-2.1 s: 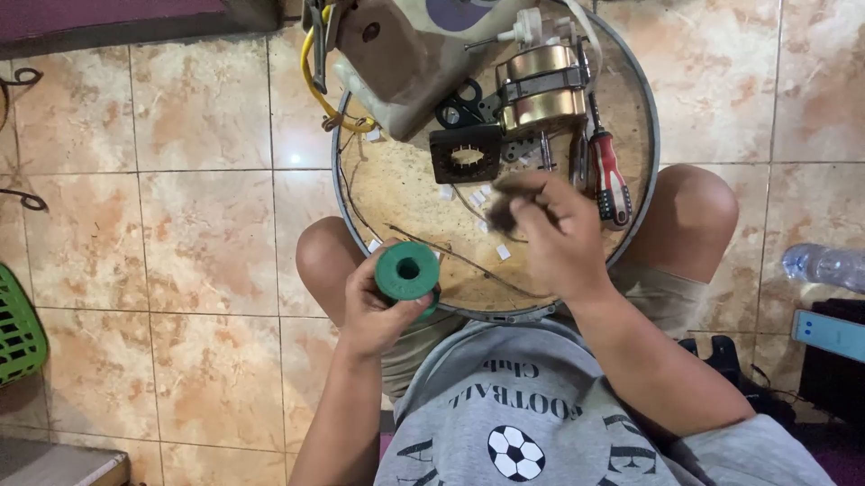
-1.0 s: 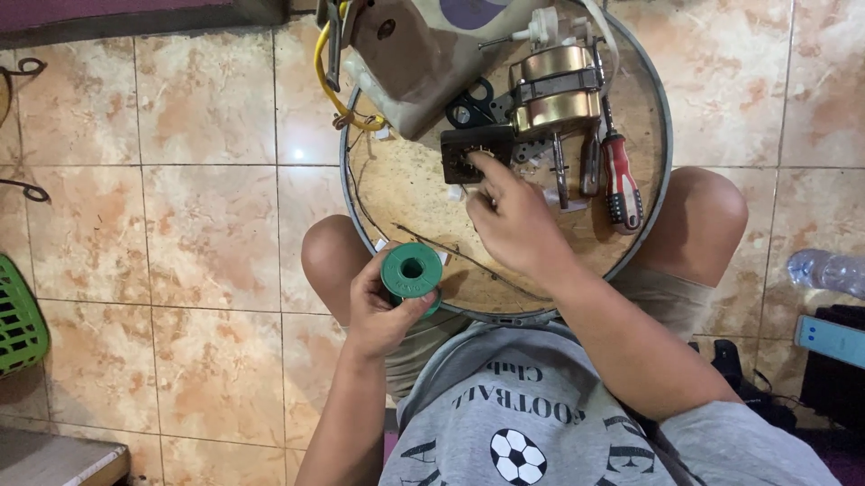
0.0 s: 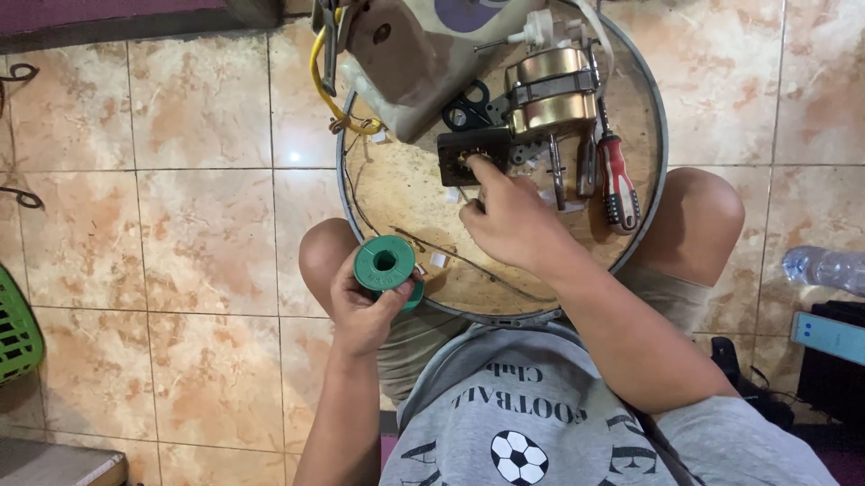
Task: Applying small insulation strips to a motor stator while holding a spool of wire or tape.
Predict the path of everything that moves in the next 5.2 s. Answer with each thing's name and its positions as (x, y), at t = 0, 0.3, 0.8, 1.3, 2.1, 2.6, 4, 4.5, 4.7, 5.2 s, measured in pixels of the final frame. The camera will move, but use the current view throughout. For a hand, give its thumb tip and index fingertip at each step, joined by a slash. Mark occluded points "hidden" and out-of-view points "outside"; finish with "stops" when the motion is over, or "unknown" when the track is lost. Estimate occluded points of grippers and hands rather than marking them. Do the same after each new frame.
green spool of copper wire: (387, 269) (386, 270) (376, 268) (393, 268) (402, 270) (398, 270) (413, 273) (419, 272) (416, 272) (406, 260)
left hand: (410, 282)/(395, 263) (412, 282)/(399, 266) (400, 281)/(386, 262) (416, 283)/(402, 266) (423, 283)/(409, 267) (424, 287)/(409, 268) (437, 286)/(420, 269) (442, 287)/(426, 272) (441, 288)/(425, 272) (428, 271)/(411, 257)
right hand: (471, 208)/(470, 167) (475, 191)/(471, 182) (473, 202)/(466, 183) (470, 198)/(458, 171) (485, 226)/(468, 187) (514, 242)/(500, 226) (471, 181)/(474, 181) (466, 173)/(472, 181) (459, 172)/(462, 177) (530, 247)/(532, 222)

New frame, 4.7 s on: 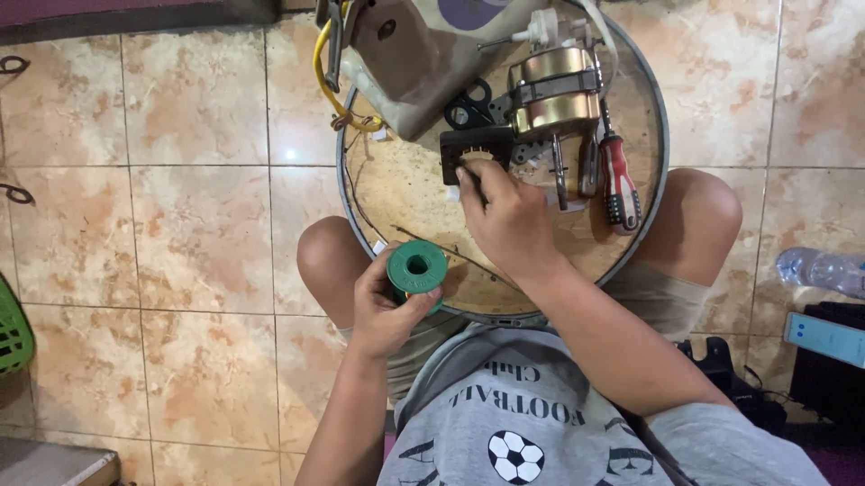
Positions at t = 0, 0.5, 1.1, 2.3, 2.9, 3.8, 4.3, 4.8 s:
green spool of copper wire: (418, 271) (408, 259) (365, 270) (443, 238) (461, 275) (449, 222) (443, 233) (454, 212)
left hand: (443, 288)/(427, 272) (430, 270)/(413, 256) (372, 278)/(344, 267) (465, 251)/(439, 227) (478, 296)/(461, 263) (460, 231)/(439, 190) (463, 249)/(449, 233) (475, 222)/(458, 210)
right hand: (461, 172)/(464, 177) (533, 247)/(536, 221) (484, 335)/(467, 326) (487, 262)/(481, 249) (474, 234)/(471, 220) (477, 231)/(474, 231) (469, 182)/(464, 169) (466, 204)/(468, 153)

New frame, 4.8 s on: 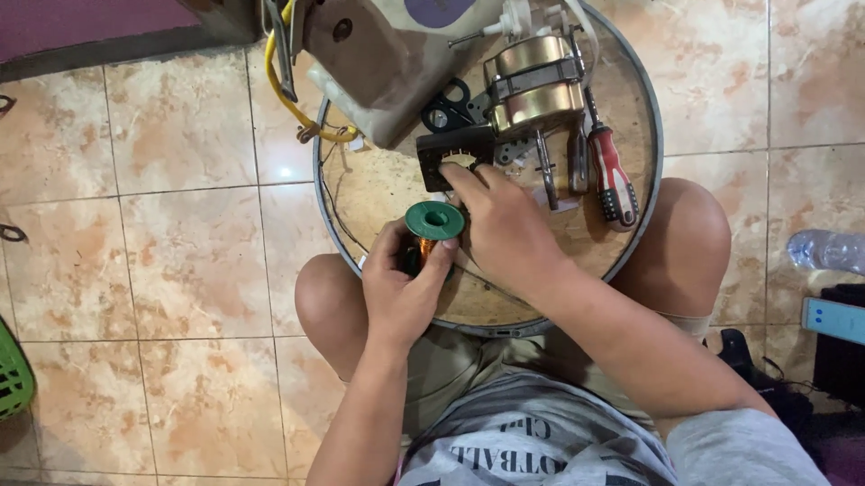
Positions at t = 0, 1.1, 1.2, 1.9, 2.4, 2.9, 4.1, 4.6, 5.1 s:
green spool of copper wire: (431, 232) (452, 269) (442, 265) (411, 259) (405, 259) (449, 319) (421, 292) (427, 334) (420, 282)
left hand: (454, 241)/(435, 229) (476, 281)/(454, 263) (466, 278)/(443, 258) (432, 263)/(416, 258) (421, 271)/(409, 259) (460, 350)/(442, 300) (445, 301)/(420, 287) (430, 367)/(422, 317) (439, 290)/(416, 275)
right hand: (445, 222)/(442, 170) (458, 213)/(450, 198) (452, 206)/(449, 194) (463, 181)/(456, 175) (466, 190)/(444, 167) (472, 221)/(456, 188) (491, 217)/(461, 182) (494, 180)/(488, 137) (466, 187)/(455, 166)

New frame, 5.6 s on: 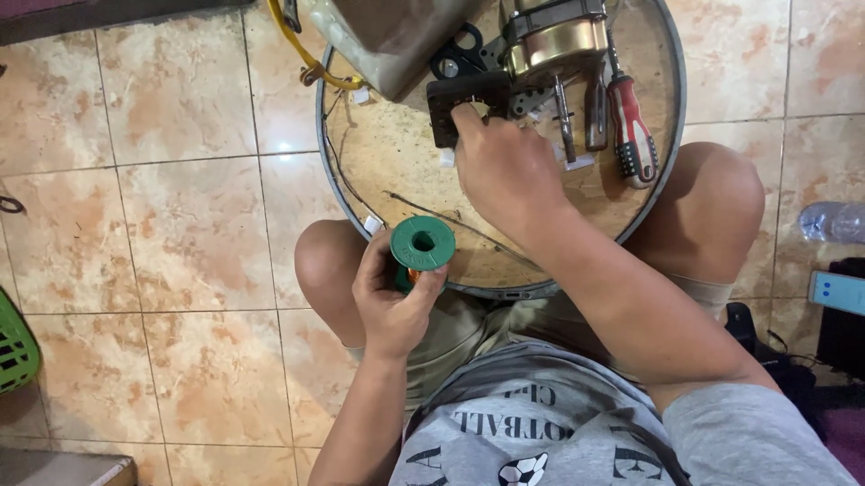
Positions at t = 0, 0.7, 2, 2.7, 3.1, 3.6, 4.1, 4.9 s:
left hand: (446, 260)/(420, 243) (448, 263)/(422, 246) (460, 266)/(433, 249) (453, 266)/(428, 251) (438, 260)/(411, 247) (453, 274)/(430, 258) (448, 271)/(427, 255) (436, 263)/(412, 248)
right hand: (475, 142)/(464, 126) (474, 150)/(461, 132) (478, 147)/(480, 132) (485, 166)/(476, 165) (546, 154)/(535, 138) (459, 134)/(454, 128) (457, 122)/(463, 122) (515, 170)/(516, 161)

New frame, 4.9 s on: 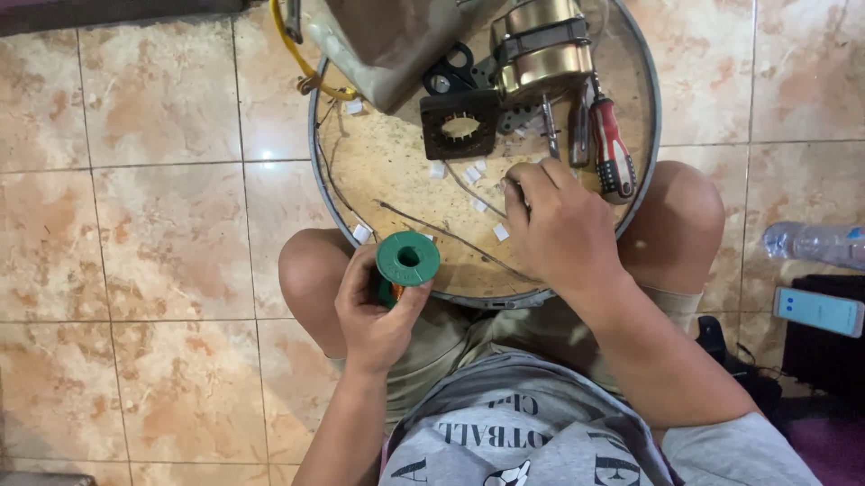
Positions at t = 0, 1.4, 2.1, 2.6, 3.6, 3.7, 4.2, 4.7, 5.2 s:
left hand: (428, 273)/(406, 258) (436, 285)/(413, 269) (435, 283)/(413, 269) (429, 287)/(405, 259) (437, 285)/(415, 273) stops
right hand: (507, 186)/(509, 178) (462, 144)/(447, 140) (451, 144)/(459, 154) (499, 207)/(511, 175) (445, 146)/(447, 140) (447, 143)/(446, 136) (458, 136)/(458, 142) (458, 149)/(447, 143) (475, 179)/(460, 156)

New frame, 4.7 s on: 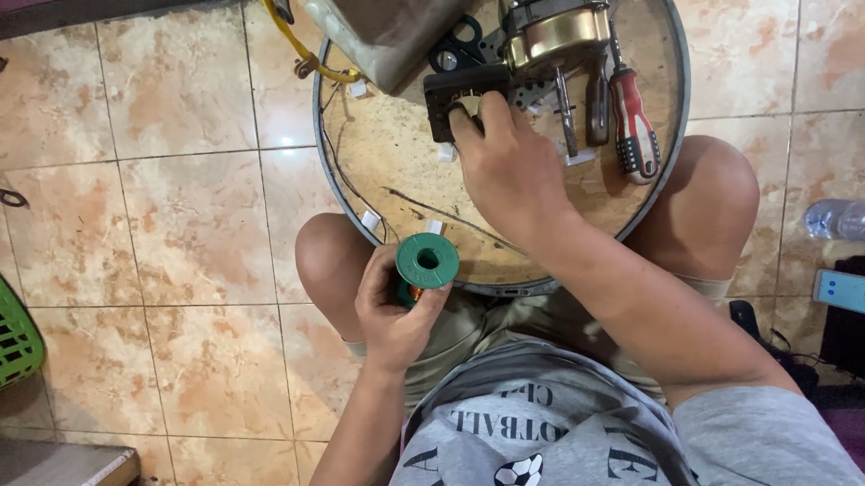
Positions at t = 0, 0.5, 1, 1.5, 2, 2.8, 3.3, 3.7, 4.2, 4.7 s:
green spool of copper wire: (426, 266) (422, 265) (426, 264) (424, 267) (422, 266) (408, 262) (400, 255) (343, 282) (392, 235) (400, 251)
left hand: (451, 277)/(426, 261) (445, 276)/(420, 262) (446, 279)/(422, 258) (447, 276)/(425, 264) (444, 276)/(421, 262) (430, 270)/(407, 258) (420, 268)/(401, 244) (326, 283)/(323, 233) (371, 225)/(371, 203) (425, 266)/(399, 230)
right hand: (467, 131)/(456, 124) (486, 162)/(469, 138) (530, 141)/(513, 116) (449, 146)/(457, 135) (474, 138)/(463, 126) (526, 197)/(516, 180) (459, 297)/(445, 239) (487, 294)/(471, 305) (474, 304)/(466, 306) (460, 276)/(461, 268)

